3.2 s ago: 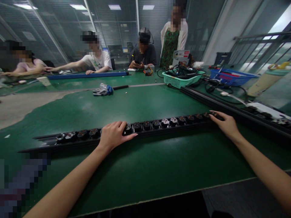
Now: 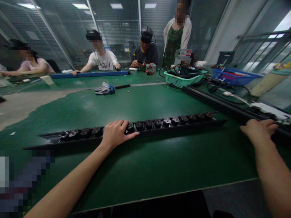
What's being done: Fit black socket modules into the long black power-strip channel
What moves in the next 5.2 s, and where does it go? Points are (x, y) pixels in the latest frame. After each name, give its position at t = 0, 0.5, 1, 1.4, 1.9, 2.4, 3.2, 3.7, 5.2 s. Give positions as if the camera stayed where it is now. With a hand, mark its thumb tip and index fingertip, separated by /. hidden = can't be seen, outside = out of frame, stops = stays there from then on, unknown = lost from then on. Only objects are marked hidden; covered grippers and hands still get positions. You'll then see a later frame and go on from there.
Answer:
black socket module: hidden hidden (204, 98) (196, 100) stops
black socket module: (209, 116) (209, 116) (209, 116) (209, 116) (210, 116) (212, 116) (214, 116) (216, 116) (222, 115)

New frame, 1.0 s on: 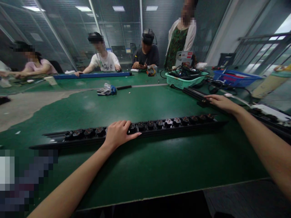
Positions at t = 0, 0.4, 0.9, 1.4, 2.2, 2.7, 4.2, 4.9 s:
black socket module: (206, 99) (197, 101) stops
black socket module: (211, 117) (211, 117) (212, 117) (213, 118) (216, 117) (217, 117) (223, 116) (224, 116)
right hand: (210, 99)/(205, 98) (208, 112)/(206, 111) (208, 119)/(207, 113) (206, 119)/(208, 116) unknown

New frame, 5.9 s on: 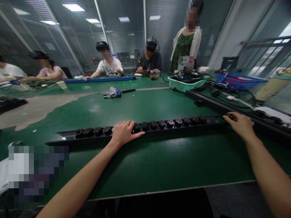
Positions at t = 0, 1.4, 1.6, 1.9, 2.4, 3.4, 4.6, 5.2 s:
black socket module: (232, 117) hidden (217, 104) (206, 110) (196, 107) (194, 106) stops

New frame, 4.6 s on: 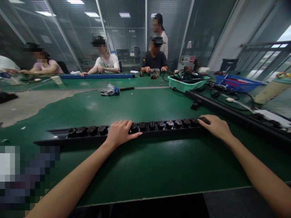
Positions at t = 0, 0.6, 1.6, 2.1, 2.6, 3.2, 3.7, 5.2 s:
black socket module: (205, 121) (206, 121) (208, 120) (209, 120) (210, 120) (211, 121) (213, 120) (217, 120)
right hand: (199, 120)/(199, 119) (201, 120)/(200, 119) (202, 120)/(203, 118) (203, 119)/(203, 118) (203, 119)/(205, 117) (204, 120)/(204, 117) (207, 119)/(207, 119) (212, 119)/(212, 118)

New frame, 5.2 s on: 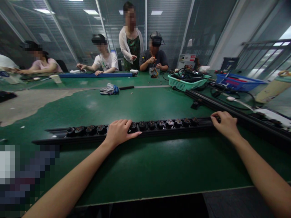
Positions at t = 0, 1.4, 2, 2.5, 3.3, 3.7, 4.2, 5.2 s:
black socket module: (217, 119) (222, 119) (223, 119) (224, 119) (226, 119) (227, 118) (230, 119) (231, 117)
right hand: (212, 118)/(212, 117) (214, 117)/(224, 118) (215, 117)/(225, 118) (217, 117)/(227, 118) (218, 117)/(228, 118) (219, 117)/(229, 118) (222, 116)/(231, 118) (224, 115)/(230, 116)

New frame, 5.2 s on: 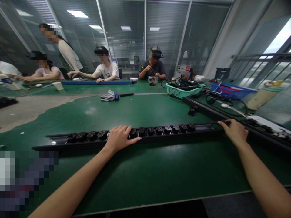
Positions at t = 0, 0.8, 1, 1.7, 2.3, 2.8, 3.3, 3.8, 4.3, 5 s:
black socket module: (227, 124) (228, 124) (222, 121) (201, 112) (198, 113) stops
black socket module: (191, 127) (191, 127) (191, 127) (191, 127) (191, 127) (192, 126) (193, 125) (194, 126) (195, 126) (198, 125)

